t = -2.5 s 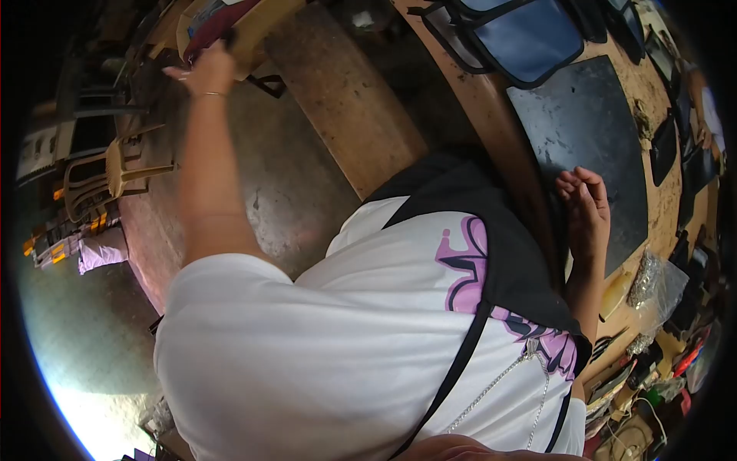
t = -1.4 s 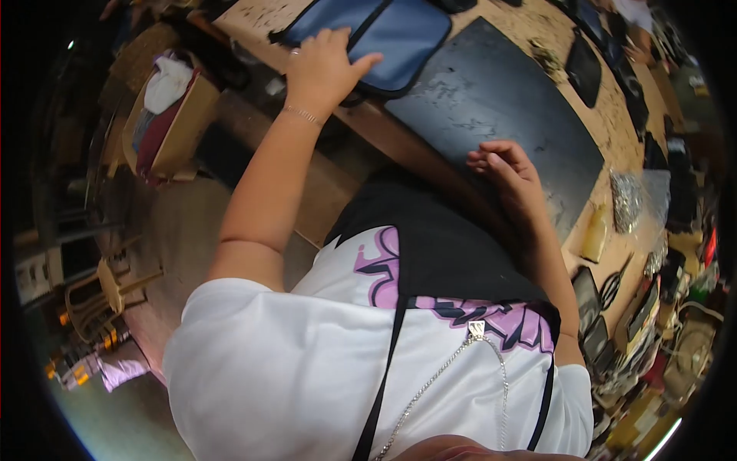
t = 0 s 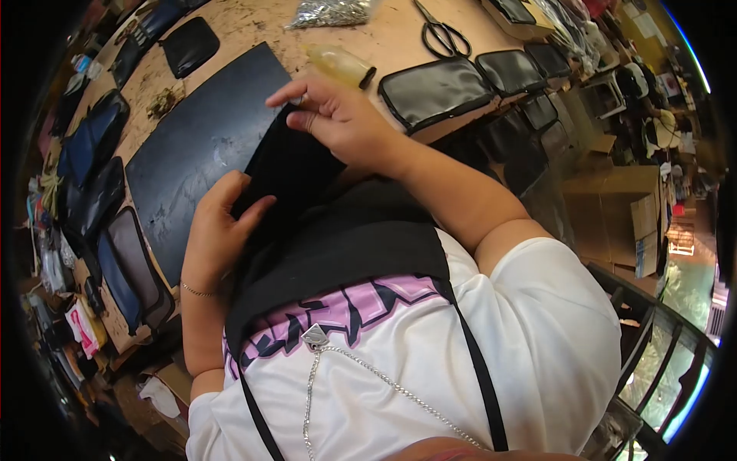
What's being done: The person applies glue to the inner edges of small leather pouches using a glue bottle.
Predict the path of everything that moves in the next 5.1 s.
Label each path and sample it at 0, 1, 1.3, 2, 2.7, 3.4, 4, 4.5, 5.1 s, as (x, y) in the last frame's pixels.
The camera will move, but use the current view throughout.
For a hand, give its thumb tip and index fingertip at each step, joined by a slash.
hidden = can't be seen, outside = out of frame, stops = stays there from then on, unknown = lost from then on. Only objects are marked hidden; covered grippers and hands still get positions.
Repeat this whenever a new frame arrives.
blue leather pouch with black trim: (288, 167) (262, 153) (261, 152) (246, 150) (241, 136) stops
black leather pouch: hidden (514, 182) (514, 182) (469, 206) (497, 183) (423, 134) (340, 122) (334, 117) (354, 112)
black leather pouch: hidden (481, 161) (481, 161) (481, 161) hidden hidden (449, 172) (497, 182) (497, 116)
left hand: (269, 201)/(244, 193) (240, 143)/(228, 155) (241, 139)/(228, 150) (227, 140)/(213, 144) (300, 130)/(296, 99) (399, 124)/(409, 112) (305, 99)/(341, 94) (301, 93)/(330, 86) (315, 80)/(367, 86)
right hand: (293, 121)/(271, 107) (492, 318)/(486, 315) (528, 257)/(525, 251) (503, 198)/(515, 199) (524, 170)/(524, 143) (479, 125)/(470, 95) (475, 161)/(489, 162) (515, 167)/(515, 151) (510, 88)/(499, 65)

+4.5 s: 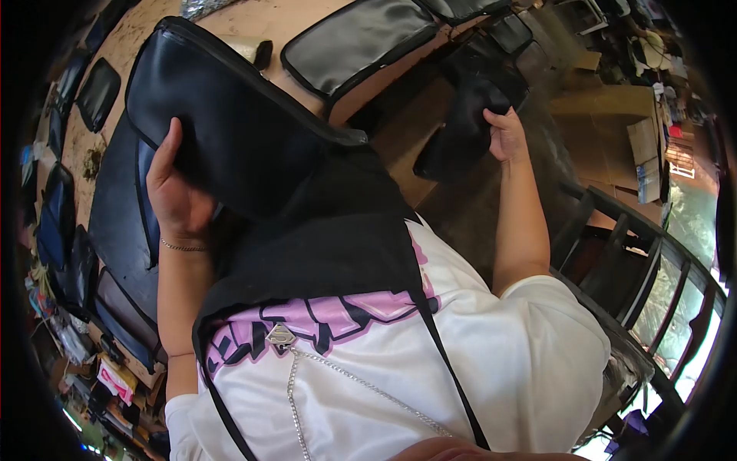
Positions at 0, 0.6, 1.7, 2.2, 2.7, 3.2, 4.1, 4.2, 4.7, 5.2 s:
blue leather pouch with black trim: (145, 190) (145, 190) (145, 190) (145, 190) (145, 190) (145, 190) (145, 190) (145, 190) (145, 190) (174, 181)
black leather pouch: (228, 124) (248, 110) (269, 117) (241, 106) (197, 24) hidden hidden hidden hidden hidden
black leather pouch: (463, 129) (425, 64) (250, 108) (223, 104) (151, 23) hidden hidden hidden hidden hidden
left hand: (169, 130)/(199, 103) (177, 107)/(239, 82) (206, 107)/(240, 85) (176, 99)/(204, 77) (156, 156)/(182, 79) (211, 120)/(213, 110) (212, 112)/(219, 115) (211, 111)/(219, 112) (131, 131)/(153, 119) (162, 176)/(139, 158)
right hand: (483, 109)/(482, 87) (439, 18)/outside (234, 39)/(235, 16) outside outside unknown

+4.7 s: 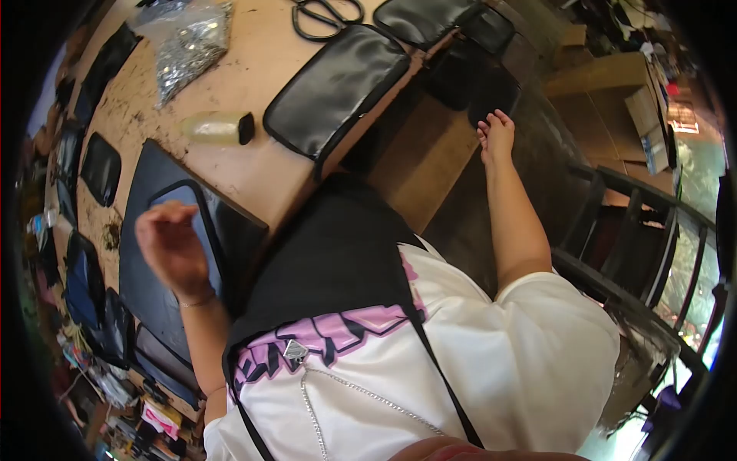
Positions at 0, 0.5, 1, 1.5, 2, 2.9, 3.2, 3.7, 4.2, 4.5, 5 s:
blue leather pouch with black trim: (198, 236) (196, 249) (197, 247) (186, 262) (149, 269) (117, 270) (116, 282) (124, 257) (129, 256) (126, 257) (120, 263)
yellowish plastic glue bottle: (219, 128) (219, 128) (219, 128) (219, 128) (218, 135) (145, 55) (72, 93) (96, 190) (112, 212) (112, 228) (115, 263)
left hand: (146, 230)/(162, 217) (182, 248)/(156, 234) (174, 255)/(162, 252) (168, 295)/(155, 287) (128, 295)/(123, 276) (86, 369)/(88, 277) (94, 371)/(99, 276) (155, 321)/(124, 297) (162, 327)/(135, 298) (157, 333)/(131, 298) (149, 335)/(126, 301)
right hand: (489, 113)/(496, 109) (412, 69)/(414, 72) (235, 176)/(224, 114) (162, 266)/(162, 239) (234, 163)/(219, 121) unknown

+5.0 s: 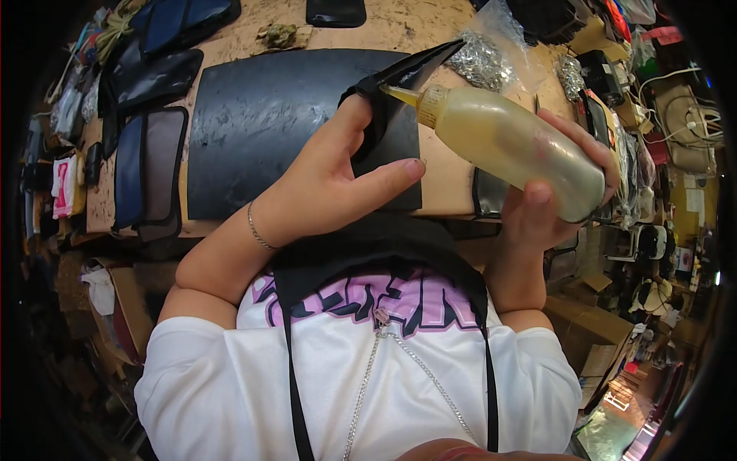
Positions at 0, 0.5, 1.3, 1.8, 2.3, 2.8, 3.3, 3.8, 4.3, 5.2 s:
blue leather pouch with black trim: (389, 90) (383, 97) (396, 130) (403, 148) (394, 143) (397, 146) (396, 147) (395, 154) (385, 131) (368, 136)
yellowish plastic glue bottle: (516, 148) (507, 137) (496, 94) (488, 92) (496, 60) (469, 65) (457, 89) (451, 114) (444, 132) (421, 220)
left hand: (415, 173)/(399, 120) (414, 170)/(405, 99) unknown
right hand: (535, 190)/(590, 135) (524, 182)/(584, 131) (501, 118)/(554, 65) (480, 111)/(538, 64) (515, 68)/(542, 32) (489, 59)/(505, 28) (475, 82)/(485, 47) (471, 109)/(483, 69) (460, 131)/(475, 87) (433, 230)/(454, 184)

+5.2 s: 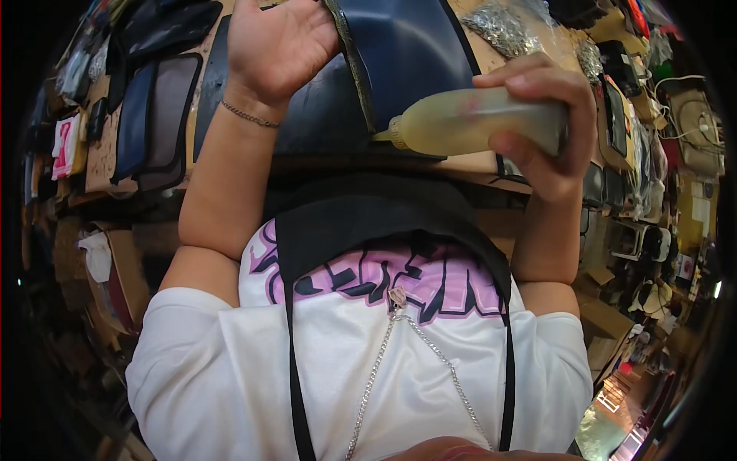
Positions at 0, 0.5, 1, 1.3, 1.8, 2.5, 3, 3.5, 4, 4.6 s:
blue leather pouch with black trim: (405, 63) (401, 63) (434, 82) (430, 82) (425, 88) (421, 90) (404, 67) (415, 87) (408, 63) (408, 72)
yellowish plastic glue bottle: (478, 122) (478, 129) (542, 12) (525, 6) (523, 15) (498, 40) (576, 47) (486, 42) (472, 80) (474, 116)
left hand: outside outside outside/(444, 12) outside/(439, 13) outside/(439, 9) outside/(429, 5) outside outside outside outside
right hand: (487, 139)/(514, 84) (481, 154)/(513, 92) (578, 9)/outside outside (561, 9)/outside (523, 34)/(537, 8) (580, 48)/(609, 27) (504, 36)/(524, 6) (485, 73)/(495, 30) (481, 120)/(495, 74)

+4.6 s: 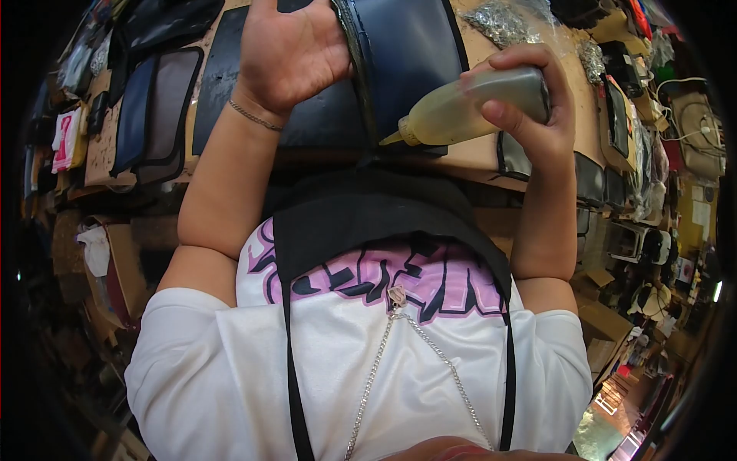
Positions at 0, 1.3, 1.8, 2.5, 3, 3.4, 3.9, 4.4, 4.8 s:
blue leather pouch with black trim: (408, 63) outside outside (381, 24) (367, 43) (368, 37) (366, 35) (365, 29) (369, 27)
yellowish plastic glue bottle: (474, 106) outside (589, 88) (597, 28) outside (524, 3) outside (525, 13) (527, 12)
left hand: outside (396, 41)/(391, 11) (272, 11)/outside (367, 107)/(364, 35) (367, 116)/(364, 47) (367, 112)/(362, 38) (366, 115)/(361, 41) (365, 110)/(360, 38) (365, 109)/(358, 36)
right hand: (481, 111)/(496, 64) (595, 15)/outside (628, 99)/(628, 85) (668, 69)/(663, 34) (591, 11)/outside (543, 34)/outside (520, 35)/(614, 4) (541, 48)/(616, 19) (536, 44)/(620, 25)

